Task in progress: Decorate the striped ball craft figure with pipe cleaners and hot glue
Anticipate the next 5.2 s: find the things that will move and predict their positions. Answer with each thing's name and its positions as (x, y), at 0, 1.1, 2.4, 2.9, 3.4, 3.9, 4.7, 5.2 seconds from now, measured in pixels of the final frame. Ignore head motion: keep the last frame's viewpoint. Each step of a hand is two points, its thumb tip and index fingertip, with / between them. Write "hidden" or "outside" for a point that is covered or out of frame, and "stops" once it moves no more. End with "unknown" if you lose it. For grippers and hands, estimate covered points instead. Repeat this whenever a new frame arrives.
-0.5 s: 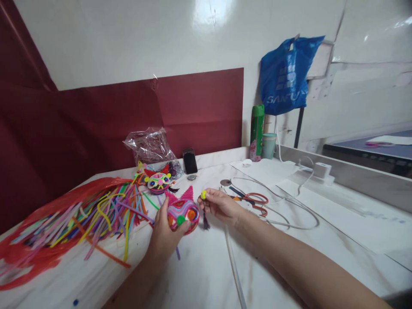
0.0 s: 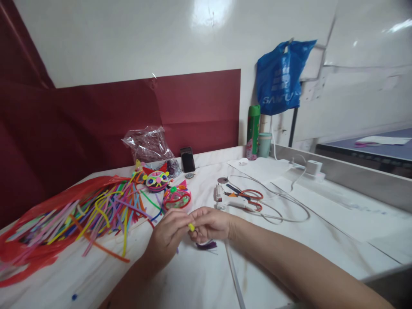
yellow pipe cleaner piece with purple tassel: (192, 228) (180, 214) (175, 211) stops
white hot glue gun: (220, 198) (222, 191) (205, 217) stops
left hand: (185, 226)/(194, 222) (180, 215)/(178, 214) (171, 213)/(173, 214) stops
right hand: (192, 224)/(189, 227) (228, 199)/(224, 198) (209, 226)/(214, 229) stops

